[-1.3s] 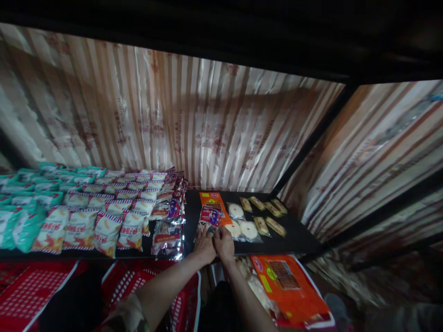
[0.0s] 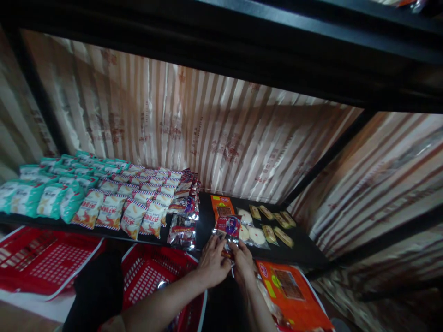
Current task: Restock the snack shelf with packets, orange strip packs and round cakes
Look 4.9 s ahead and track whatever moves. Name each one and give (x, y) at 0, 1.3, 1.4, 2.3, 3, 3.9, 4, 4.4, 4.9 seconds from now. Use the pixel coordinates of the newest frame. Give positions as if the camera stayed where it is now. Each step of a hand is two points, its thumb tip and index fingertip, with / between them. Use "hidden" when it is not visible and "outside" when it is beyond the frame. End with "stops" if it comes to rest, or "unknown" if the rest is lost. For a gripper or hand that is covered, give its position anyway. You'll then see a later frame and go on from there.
purple and red foil snack packet: (226, 231) (187, 198) (187, 197) (185, 193) stops
left hand: (227, 262)/(224, 240) (183, 216)/(183, 204) (182, 214)/(181, 203) (181, 208)/(183, 198) (183, 206)/(184, 198) stops
right hand: (229, 242)/(231, 236) (189, 203)/(190, 199) (188, 201)/(188, 197) (188, 197)/(191, 189) (190, 198)/(190, 194) (192, 202)/(195, 196) stops

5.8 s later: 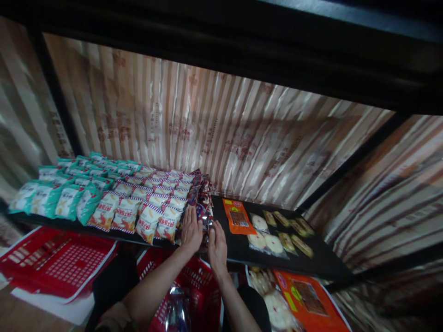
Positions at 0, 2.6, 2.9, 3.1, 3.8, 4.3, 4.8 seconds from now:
purple and red foil snack packet: (178, 307) hidden hidden hidden (185, 306) (192, 288) (205, 264)

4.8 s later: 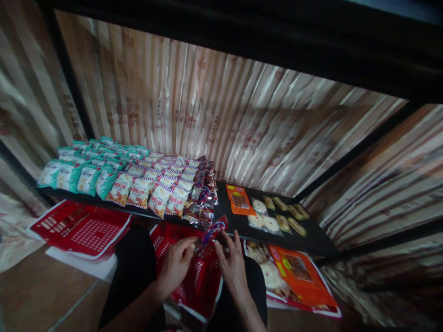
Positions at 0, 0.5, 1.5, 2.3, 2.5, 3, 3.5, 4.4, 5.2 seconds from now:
purple and red foil snack packet: (210, 236) (210, 236) (204, 183) (204, 180) (203, 180) (203, 183) (204, 184) (206, 181) (203, 187)
left hand: (191, 244)/(199, 240) (201, 270)/(211, 250) (200, 204)/(199, 190) (202, 198)/(201, 187) (203, 198)/(201, 186) (203, 196)/(198, 184) (205, 193)/(199, 183) (208, 183)/(202, 174) (205, 182)/(202, 175)

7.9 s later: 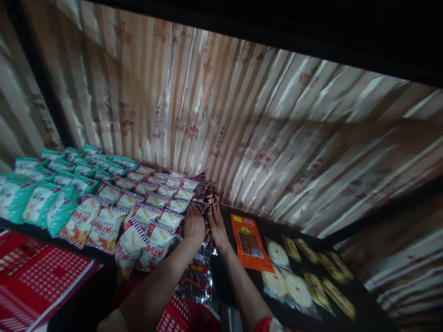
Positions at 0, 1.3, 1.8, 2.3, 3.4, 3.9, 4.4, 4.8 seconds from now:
left hand: (194, 218)/(195, 207) (204, 217)/(203, 207) stops
right hand: (209, 213)/(213, 203) (217, 214)/(214, 204) stops

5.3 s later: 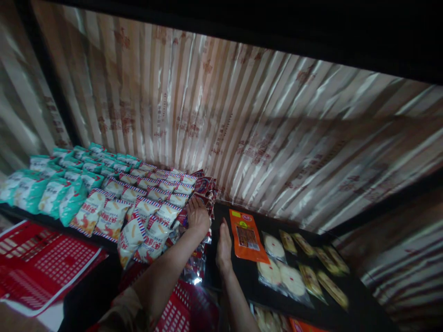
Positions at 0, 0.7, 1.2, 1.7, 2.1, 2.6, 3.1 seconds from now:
left hand: (201, 211)/(199, 197) (201, 211)/(196, 198) (198, 237)/(196, 214) (187, 263)/(191, 233) (188, 261)/(191, 232) (192, 248)/(190, 229) (195, 239)/(195, 221)
right hand: (223, 225)/(224, 218) (205, 205)/(204, 210) (204, 203)/(204, 207) (195, 206)/(198, 213) (196, 209)/(197, 214) (202, 208)/(200, 209) (203, 211)/(202, 214)

